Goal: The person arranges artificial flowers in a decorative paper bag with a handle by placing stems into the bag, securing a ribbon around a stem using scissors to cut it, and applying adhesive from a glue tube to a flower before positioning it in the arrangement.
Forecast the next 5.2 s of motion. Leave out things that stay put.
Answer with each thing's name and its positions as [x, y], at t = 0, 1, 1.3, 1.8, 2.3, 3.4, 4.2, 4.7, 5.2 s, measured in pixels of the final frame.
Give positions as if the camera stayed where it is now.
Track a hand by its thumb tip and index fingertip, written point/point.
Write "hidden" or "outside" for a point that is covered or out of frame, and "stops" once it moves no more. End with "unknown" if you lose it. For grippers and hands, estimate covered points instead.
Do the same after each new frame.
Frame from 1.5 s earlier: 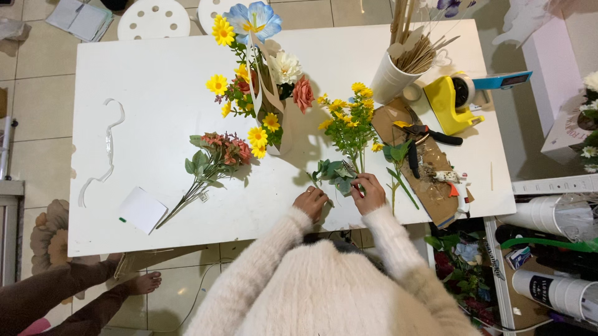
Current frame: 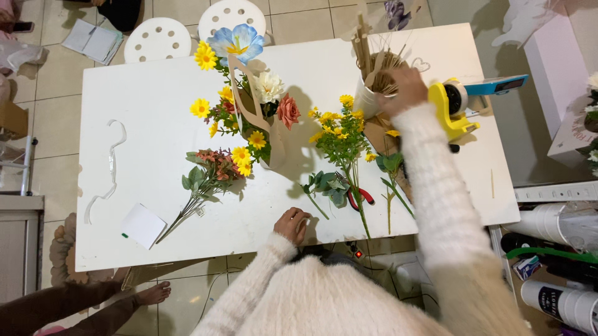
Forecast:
paper handle bag with flowers: [256, 117] [256, 117] [256, 117] [256, 117] [256, 117] [263, 132] [267, 148] [264, 147] [262, 146]
bunch of thick brown sticks: [363, 51] [363, 51] [386, 50] [413, 60] [417, 74] stops
left hand: [304, 221]/[309, 218] [304, 220]/[309, 216] [303, 221]/[309, 216] [307, 220]/[313, 216] [287, 180]/[252, 173] [311, 178]/[276, 168] [317, 193]/[294, 172] [309, 192]/[282, 166] [292, 190]/[283, 174]
right hand: [379, 102]/[380, 77] [345, 71]/[373, 42] [376, 55]/[374, 53] [400, 71]/[419, 51] [347, 207]/[349, 196] [326, 205]/[326, 196] [264, 107]/[266, 115] [270, 104]/[262, 110] [259, 114]/[250, 81]

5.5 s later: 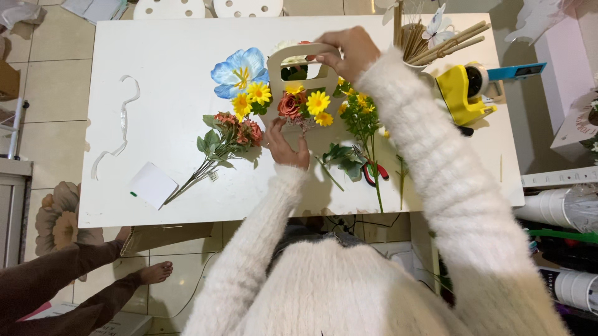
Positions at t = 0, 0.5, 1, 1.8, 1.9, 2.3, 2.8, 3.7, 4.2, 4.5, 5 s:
paper handle bag with flowers: [297, 96] [296, 77] [293, 79] [290, 77] [291, 78] stops
left hand: [300, 136]/[283, 120] [251, 118]/[236, 109] [269, 107]/[249, 86] [254, 99]/[248, 88] [255, 100]/[249, 89] [252, 101]/[247, 93] [248, 99]/[242, 90] [338, 212]/[344, 209] [368, 220]/[375, 218] [377, 219]/[385, 218] [389, 218]/[397, 216]
right hand: [318, 60]/[311, 51] [296, 23]/[298, 23] [283, 31]/[285, 31] [307, 34]/[303, 16] [303, 31]/[302, 20] [313, 37]/[313, 27] [314, 66]/[316, 80] [387, 220]/[378, 207] [442, 238]/[441, 225] [491, 260]/[494, 247] [529, 280]/[535, 268]

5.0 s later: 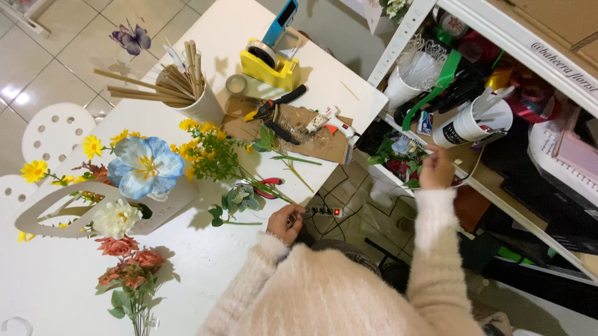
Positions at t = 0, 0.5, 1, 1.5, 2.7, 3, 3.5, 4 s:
left hand: [300, 221]/[304, 213] [300, 243]/[305, 236] [290, 267]/[295, 259] [305, 244]/[311, 234] [336, 226]/[336, 219] [334, 227]/[335, 219] [334, 225]/[334, 218] [248, 213]/[245, 206]
right hand: [428, 161]/[423, 149] [392, 192]/[396, 173] [412, 208]/[414, 192] [473, 133]/[485, 135] [472, 145]/[487, 147] [477, 129]/[490, 135] [472, 143]/[488, 138] [357, 181]/[362, 185]

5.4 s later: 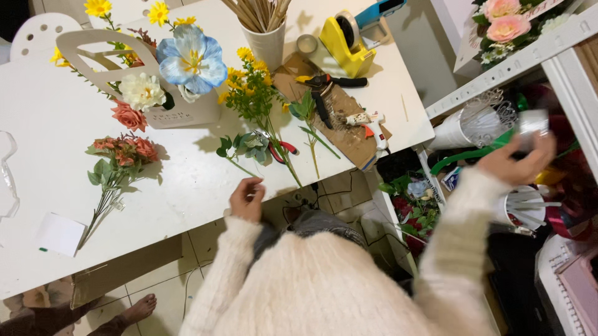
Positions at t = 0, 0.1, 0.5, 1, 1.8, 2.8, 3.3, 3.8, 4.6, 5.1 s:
roll of sheer silver ribbon: [533, 128] [457, 136] [272, 156] [206, 138] hidden outside stops
left hand: [262, 191]/[263, 181] [278, 188]/[282, 177] [280, 190]/[273, 162] [194, 164]/[196, 165] [119, 156]/[121, 156] [112, 169]/[112, 175] [123, 176]/[124, 176] [101, 180]/[103, 176] [79, 133]/[92, 138] [104, 126]/[102, 161]
right hand: [522, 134]/[542, 132] [454, 148]/[465, 141] [292, 158]/[304, 148] [227, 134]/[244, 127] [163, 135]/[170, 140] [129, 194]/[132, 183] [116, 200]/[103, 166] [153, 145]/[156, 145] [60, 157]/[59, 167] [46, 122]/[56, 112]

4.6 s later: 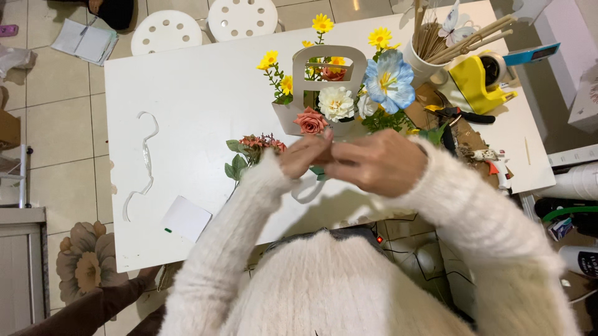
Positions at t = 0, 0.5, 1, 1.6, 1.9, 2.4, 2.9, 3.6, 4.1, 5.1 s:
left hand: [334, 140]/[335, 144] [333, 134]/[320, 165] [335, 147]/[323, 176] [342, 167]/[324, 192] [291, 142]/[320, 165] [270, 139]/[322, 129] [296, 135]/[336, 159] [236, 150]/[319, 112] [285, 133]/[316, 146] [271, 165]/[316, 123]
right hand: [337, 160]/[329, 169] [329, 127]/[339, 120] [313, 118]/[319, 115] [319, 150]/[324, 149] [341, 156]/[345, 161] [328, 188]/[330, 180] [355, 198]/[361, 188] [326, 185]/[326, 183] [356, 158]/[363, 156] [340, 189]/[340, 182]

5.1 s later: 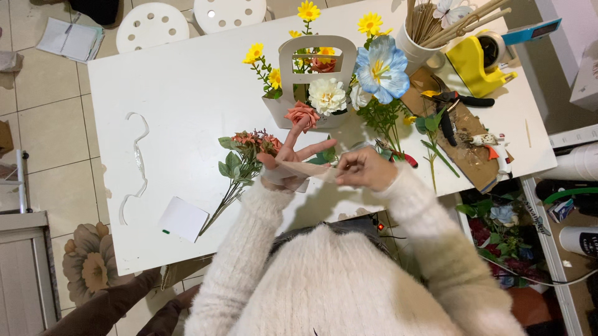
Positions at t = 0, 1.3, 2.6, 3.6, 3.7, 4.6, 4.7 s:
green-handled scissors: hidden hidden hidden [353, 170] [343, 172] [329, 176] [328, 178]
left hand: [260, 165]/[306, 117] [269, 161]/[302, 185] [249, 157]/[290, 177] [304, 157]/[325, 177] [313, 159]/[327, 178] [324, 175]/[325, 188] [326, 178]/[325, 192]
right hand: [335, 184]/[335, 177] [358, 178]/[359, 173] [379, 168]/[387, 163] [386, 170]/[379, 171] [374, 177]/[366, 175] [329, 196]/[327, 164] [333, 198]/[327, 170]

